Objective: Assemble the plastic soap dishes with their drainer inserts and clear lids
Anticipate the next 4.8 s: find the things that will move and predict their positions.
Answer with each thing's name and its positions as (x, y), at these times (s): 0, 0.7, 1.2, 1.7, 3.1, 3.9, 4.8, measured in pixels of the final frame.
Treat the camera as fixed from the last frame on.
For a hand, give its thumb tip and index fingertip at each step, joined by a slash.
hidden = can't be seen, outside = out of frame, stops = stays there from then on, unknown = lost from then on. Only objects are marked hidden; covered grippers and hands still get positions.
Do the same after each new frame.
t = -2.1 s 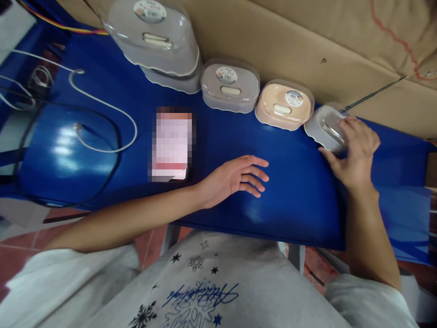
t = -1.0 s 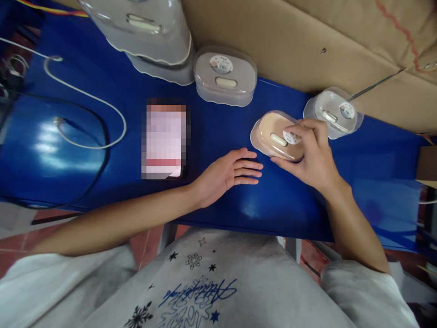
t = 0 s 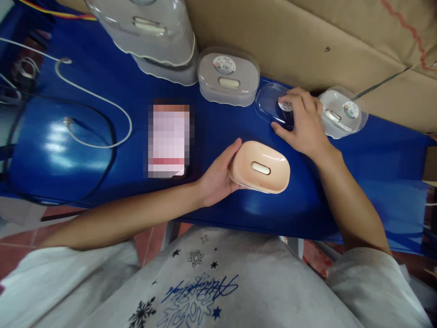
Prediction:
peach soap dish body: (260, 167) (263, 165) (283, 143) (276, 135) (281, 137) (281, 135) (261, 159)
cream oval drainer insert: (260, 169) (265, 166) (261, 170) (266, 185) (260, 169) (262, 175) (258, 165)
left hand: (244, 138)/(263, 156) (236, 136)/(266, 150) (245, 141)/(268, 157) (254, 162)/(262, 164) (213, 117)/(229, 143) (251, 148)/(265, 166) (238, 126)/(268, 154)
right hand: (272, 126)/(275, 100) (255, 196)/(262, 150) (281, 168)/(292, 131) (274, 160)/(278, 126) (255, 188)/(255, 178) (284, 164)/(285, 143) (271, 185)/(270, 173)

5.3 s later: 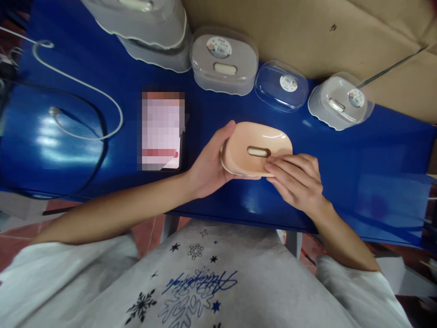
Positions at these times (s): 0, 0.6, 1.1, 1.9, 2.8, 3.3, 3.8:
clear lid with sticker: (281, 86) (281, 86) (281, 96) (274, 144) (261, 153) stops
left hand: (241, 119)/(265, 140) (235, 118)/(258, 135) (235, 124)/(253, 136) (238, 123)/(261, 142) (238, 116)/(269, 134) (249, 120)/(276, 141) (247, 116)/(277, 144)
right hand: (269, 177)/(266, 166) (271, 184)/(268, 161) (278, 129)/(287, 99) (290, 168)/(291, 143) (275, 181)/(283, 154) (273, 182)/(282, 157) (262, 190)/(266, 174)

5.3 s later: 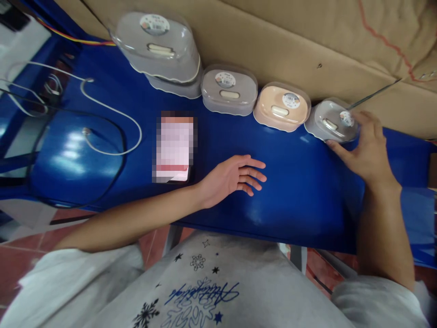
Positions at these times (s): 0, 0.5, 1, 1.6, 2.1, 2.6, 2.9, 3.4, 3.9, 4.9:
grey soap dish body: (331, 123) (306, 144) (269, 176) (270, 186) (278, 181) (293, 179) (281, 169) (274, 175) (272, 175) (277, 178)
clear lid with sticker: (336, 118) (316, 131) (286, 150) (277, 141) (282, 141) stops
cream oval drainer insert: (330, 124) (303, 147) (269, 177) (269, 187) (277, 184) (280, 229) (288, 232) (262, 211) stops
left hand: (252, 154)/(265, 168) (250, 152)/(268, 169) (247, 157)/(266, 163) (252, 164)/(268, 174) (270, 186)/(269, 162) (266, 201)/(264, 183) (256, 236)/(273, 246) (259, 235)/(265, 248) (260, 234)/(259, 230) (237, 163)/(236, 188)

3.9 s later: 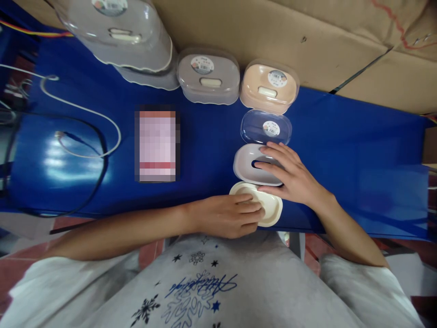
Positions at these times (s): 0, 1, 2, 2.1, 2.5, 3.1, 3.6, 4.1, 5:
grey soap dish body: (260, 165) (261, 167) (261, 167) (261, 167) (262, 164) (256, 169) (248, 173) (247, 170) (247, 175)
clear lid with sticker: (266, 128) (266, 128) (266, 128) (266, 128) (266, 128) (266, 128) (266, 128) (266, 128) (279, 137)
cream oval drainer insert: (257, 204) (252, 206) (250, 179) (238, 160) (219, 136) (243, 174) (248, 172) (247, 171) (247, 176)
left hand: (255, 225)/(253, 222) (215, 154)/(222, 181) (229, 157)/(258, 179) (209, 126)/(246, 151) (187, 106)/(223, 116) (229, 139)/(261, 169) (233, 146)/(257, 165) (230, 141)/(249, 160) (234, 145)/(247, 163)
right hand: (258, 189)/(254, 166) (253, 230)/(259, 206) (267, 214)/(263, 198) (277, 189)/(272, 174) (266, 184)/(264, 172) (264, 194)/(263, 181) (258, 192)/(248, 186) (257, 191)/(244, 185) (285, 157)/(288, 133)

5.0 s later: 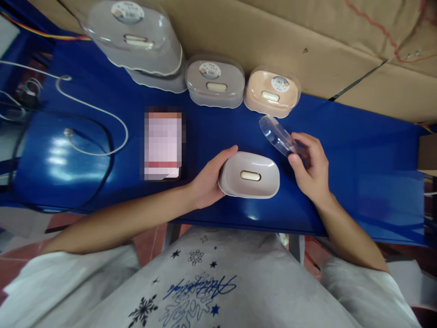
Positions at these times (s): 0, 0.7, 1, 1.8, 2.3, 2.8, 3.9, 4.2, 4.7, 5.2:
grey soap dish body: (250, 175) (251, 169) (250, 169) (320, 116) (318, 114) (315, 114) (322, 114) stops
clear lid with sticker: (281, 139) (254, 166) (252, 165) (326, 110) (323, 108) (319, 109) (327, 108) stops
cream oval drainer insert: (251, 176) (252, 169) (250, 168) (325, 116) (320, 117) (315, 117) (320, 116) stops
grey soap dish body: (215, 84) (215, 84) (215, 84) (215, 84) (215, 84) (222, 88) (260, 179) (259, 186) (265, 181) (278, 177)
clear lid with sticker: (215, 77) (215, 77) (215, 77) (215, 77) (215, 77) (221, 80) (287, 144) (273, 139) (280, 134) (280, 134)
cream oval drainer insert: (216, 87) (216, 87) (216, 87) (216, 87) (216, 87) (221, 90) (259, 178) (259, 185) (265, 181) (262, 192)
left hand: (237, 146)/(250, 164) (239, 140)/(259, 159) (236, 138)/(257, 157) (244, 148)/(257, 153) (254, 163)/(256, 160) (221, 114)/(224, 77) (245, 204)/(264, 154) (242, 203)/(265, 169) (248, 204)/(264, 151) (245, 204)/(269, 160)
right hand: (286, 159)/(290, 136) (263, 191)/(267, 163) (256, 195)/(264, 163) (317, 140)/(344, 109) (315, 134)/(335, 107) (315, 136)/(327, 109) (281, 166)/(288, 137) (269, 160)/(274, 135) (264, 208)/(257, 170) (278, 197)/(268, 171)

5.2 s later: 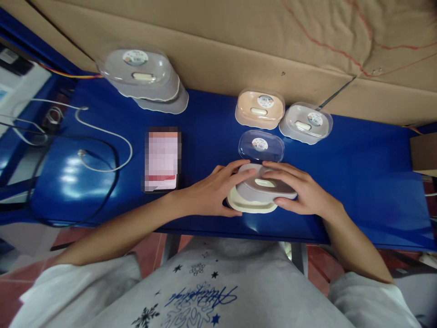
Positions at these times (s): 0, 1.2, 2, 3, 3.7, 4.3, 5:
grey soap dish body: (265, 184) (255, 174) (257, 173) (254, 174) (255, 170) (240, 174) (245, 185)
cream oval drainer insert: (251, 199) (253, 215) (248, 212) (215, 143) (227, 174) (236, 173) (242, 185)
left hand: (240, 212)/(257, 168) (234, 230)/(252, 215) (236, 183)/(232, 188) (175, 121)/(203, 126) (214, 146)/(238, 161) (228, 161)/(238, 166) (235, 162)/(245, 170)
right hand: (269, 204)/(259, 179) (259, 195)/(253, 165) (247, 244)/(250, 223) (258, 194)/(256, 177) (264, 193)/(257, 180) (271, 169)/(270, 145) (270, 167)/(274, 143)

